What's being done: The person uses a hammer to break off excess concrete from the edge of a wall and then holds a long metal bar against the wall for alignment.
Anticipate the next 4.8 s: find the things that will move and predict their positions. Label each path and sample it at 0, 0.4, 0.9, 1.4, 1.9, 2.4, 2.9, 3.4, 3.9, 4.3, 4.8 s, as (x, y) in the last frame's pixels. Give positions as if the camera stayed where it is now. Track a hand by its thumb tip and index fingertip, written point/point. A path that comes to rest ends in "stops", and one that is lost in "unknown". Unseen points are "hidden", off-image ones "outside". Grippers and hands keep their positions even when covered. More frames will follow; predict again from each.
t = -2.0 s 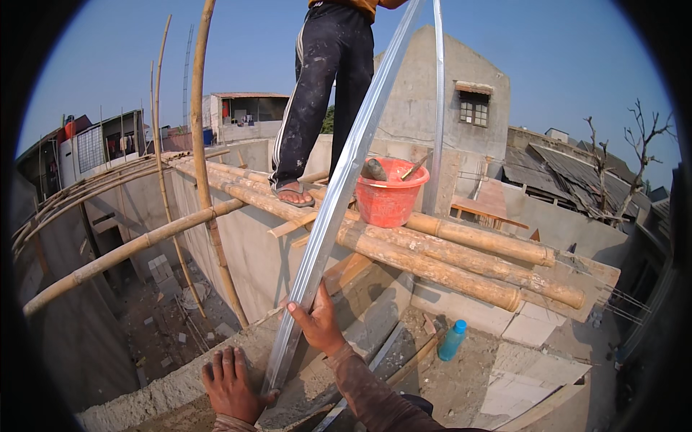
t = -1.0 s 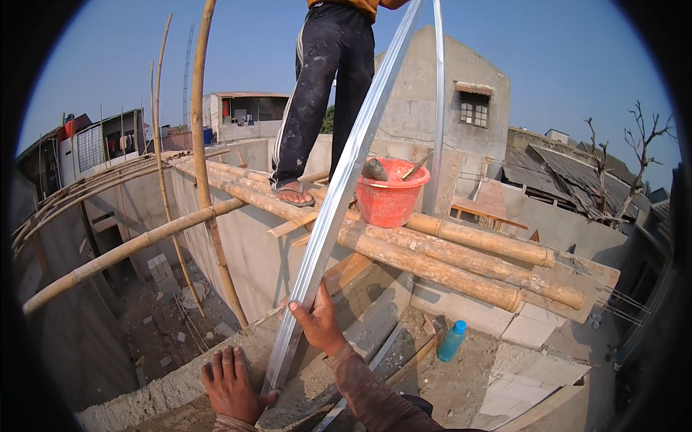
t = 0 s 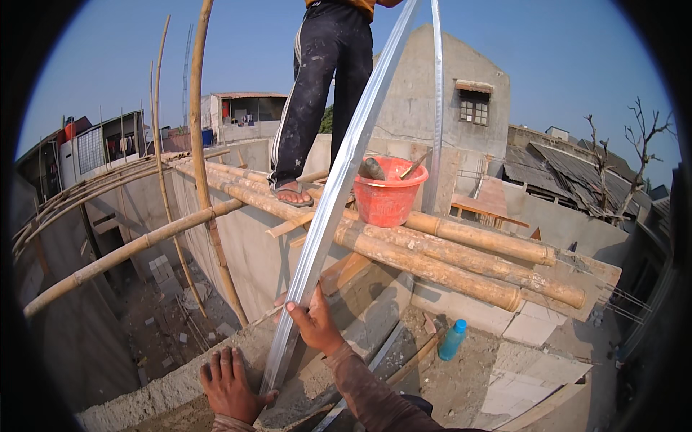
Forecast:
long silver metal bar: (337, 190) (337, 190) (341, 189) (340, 190) (315, 252) (304, 287) (307, 285) (338, 211) (342, 187) (342, 189) (309, 283)
left hand: (273, 398)/(233, 354) (274, 398)/(233, 354) (274, 397)/(233, 354) (274, 397)/(234, 354) (282, 388)/(235, 328) (282, 387)/(240, 323) stops
right hand: (290, 304)/(296, 279) (290, 304)/(296, 278) (291, 304)/(297, 279) (291, 304)/(296, 281) (294, 298)/(297, 277) (294, 294)/(299, 270) (292, 293)/(299, 288) (287, 300)/(301, 283) (282, 302)/(295, 288) (281, 302)/(295, 287) (279, 324)/(295, 306)

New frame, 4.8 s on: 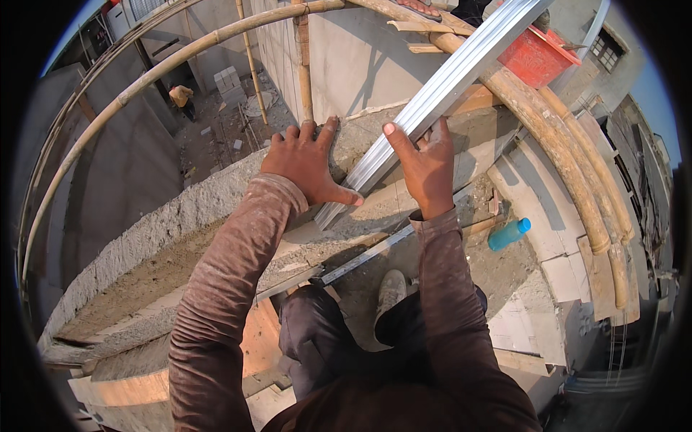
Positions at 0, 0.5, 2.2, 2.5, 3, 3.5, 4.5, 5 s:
long silver metal bar: (446, 89) (441, 90) (482, 53) (519, 13) (511, 16) (420, 79) (431, 57) (510, 83)
left hand: (355, 208)/(328, 118) (357, 209)/(328, 117) (355, 210)/(325, 118) (371, 209)/(339, 119) (366, 200)/(338, 114) (355, 187)/(341, 106) (353, 185)/(342, 104) (362, 209)/(341, 119)
right hand: (390, 125)/(412, 111) (391, 125)/(403, 116) (396, 128)/(412, 123) (392, 130)/(408, 125) (392, 124)/(411, 120) (492, 242)/(510, 230) (470, 253)/(474, 248) (415, 169)/(424, 160)

